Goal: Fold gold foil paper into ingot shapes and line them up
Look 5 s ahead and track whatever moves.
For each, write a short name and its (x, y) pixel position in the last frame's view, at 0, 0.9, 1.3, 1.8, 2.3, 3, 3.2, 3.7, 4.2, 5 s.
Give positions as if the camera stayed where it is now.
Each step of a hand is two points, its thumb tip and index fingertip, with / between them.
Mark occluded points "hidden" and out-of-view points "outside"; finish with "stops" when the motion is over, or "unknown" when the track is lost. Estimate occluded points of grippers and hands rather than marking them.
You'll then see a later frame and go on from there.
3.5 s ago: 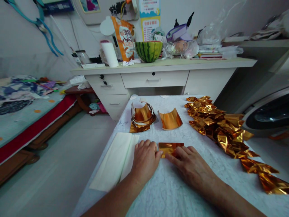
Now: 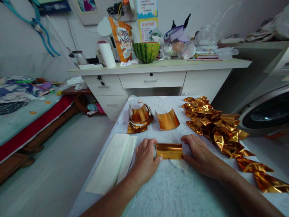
gold foil sheet with white back: (169, 151) (170, 147) (171, 147) (172, 151) (165, 143) (169, 152) (169, 154) (169, 156) (171, 158) (172, 157)
left hand: (158, 157)/(158, 145) (160, 150)/(159, 149) (156, 144)/(155, 140) (171, 159)/(173, 147) (162, 145)/(162, 150) (157, 148)/(153, 139) (158, 154)/(159, 150) (158, 157)/(164, 155) (163, 161)/(172, 157) (167, 165)/(174, 159)
right hand: (185, 153)/(181, 142) (180, 148)/(181, 149) (183, 144)/(185, 148) (178, 151)/(175, 149) (174, 164)/(165, 150) (177, 146)/(181, 143) (176, 147)/(181, 149) (178, 150)/(175, 146) (178, 149)/(176, 150) (191, 173)/(184, 165)

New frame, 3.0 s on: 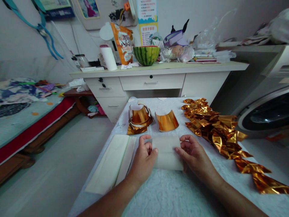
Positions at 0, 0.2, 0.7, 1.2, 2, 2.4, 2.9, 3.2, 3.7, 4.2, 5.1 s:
gold foil sheet with white back: (168, 153) (168, 155) (168, 157) (171, 159) (171, 158) (171, 158) (170, 157) (170, 155) (170, 153) stops
left hand: (156, 149)/(152, 140) (157, 154)/(159, 151) (157, 158)/(163, 156) (162, 162)/(171, 158) (166, 166)/(173, 160) (167, 165)/(173, 160) (173, 174)/(172, 161) (168, 169)/(168, 168) (165, 159)/(167, 162) (163, 154)/(165, 157) (162, 155)/(164, 158)
right hand: (175, 147)/(180, 144) (175, 148)/(180, 150) (177, 151)/(174, 147) (178, 151)/(175, 151) (189, 174)/(183, 166) (189, 172)/(180, 168) (189, 169)/(178, 167) (187, 168)/(178, 168) (179, 153)/(180, 157) (178, 150)/(176, 143) (178, 151)/(177, 150)

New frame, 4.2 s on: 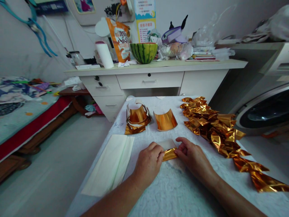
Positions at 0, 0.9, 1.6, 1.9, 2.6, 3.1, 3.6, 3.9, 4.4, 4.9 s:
left hand: (161, 154)/(164, 157) (160, 155)/(163, 157) (160, 154)/(163, 157) (160, 154)/(163, 157) (161, 155)/(163, 158) (160, 154)/(162, 158) (160, 155)/(162, 157) (159, 153)/(163, 140) (160, 155)/(165, 155) (160, 155)/(165, 147)
right hand: (176, 150)/(174, 142) (176, 150)/(175, 149) (176, 150)/(175, 149) (176, 149)/(175, 150) (177, 151)/(175, 148) (175, 152)/(173, 152) (176, 153)/(176, 155) stops

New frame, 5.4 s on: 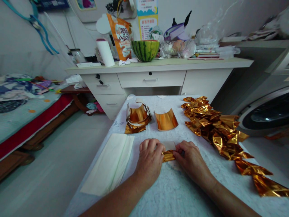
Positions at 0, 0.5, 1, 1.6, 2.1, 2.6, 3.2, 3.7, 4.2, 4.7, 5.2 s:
gold foil sheet with white back: (168, 153) (165, 150) (162, 151) (161, 152) (161, 153) (162, 153) (164, 152) (167, 154) (166, 152) (167, 153) (167, 150)
left hand: (161, 154)/(164, 152) (165, 161)/(165, 160) (162, 169)/(166, 159) (165, 183)/(161, 161) (162, 184)/(158, 163) (161, 183)/(158, 165) (159, 182)/(157, 165) (160, 167)/(161, 160) (156, 158)/(159, 158) (152, 150)/(158, 150) (157, 150)/(163, 148)
right hand: (175, 152)/(176, 156) (175, 151)/(176, 155) (172, 153)/(170, 159) (169, 154)/(169, 156) (160, 158)/(167, 155) (166, 157)/(170, 156) (180, 153)/(180, 150) (183, 162)/(173, 155) (179, 155)/(170, 153) (178, 155)/(177, 159) (176, 155)/(175, 161)

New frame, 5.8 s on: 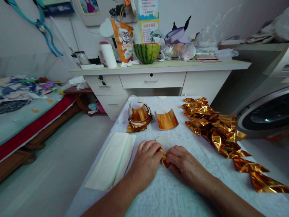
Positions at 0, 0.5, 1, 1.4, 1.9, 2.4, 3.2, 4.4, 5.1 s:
gold foil sheet with white back: (164, 157) (161, 151) (163, 151) (164, 154) stops
left hand: (161, 158)/(163, 158) (164, 160)/(164, 167) (163, 162)/(165, 164) (162, 164)/(165, 164) (160, 163)/(161, 165) (160, 161)/(161, 164) (159, 161)/(160, 162) (158, 160)/(161, 159) (157, 161)/(160, 158)
right hand: (171, 163)/(167, 167) (169, 163)/(168, 168) (171, 164)/(166, 165) (171, 164)/(164, 165) (172, 162)/(170, 165) (171, 160)/(170, 164) (171, 160)/(171, 163) (170, 159)/(166, 153) (178, 160)/(167, 147)

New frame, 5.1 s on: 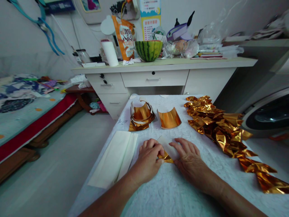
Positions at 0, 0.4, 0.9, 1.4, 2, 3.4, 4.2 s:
gold foil sheet with white back: (167, 153) (165, 151) (164, 147) (164, 143) (170, 144) (172, 153) (169, 152)
left hand: (160, 160)/(163, 157) (160, 159)/(160, 136) (159, 155)/(157, 131) (163, 148)/(158, 134) (167, 152)/(167, 145) (169, 164)/(171, 167) (162, 162)/(164, 164)
right hand: (181, 159)/(170, 146) (172, 159)/(174, 142) (175, 157)/(174, 149) (174, 159)/(170, 147) (178, 148)/(174, 147) (179, 152)/(175, 157) (175, 163)/(173, 166)

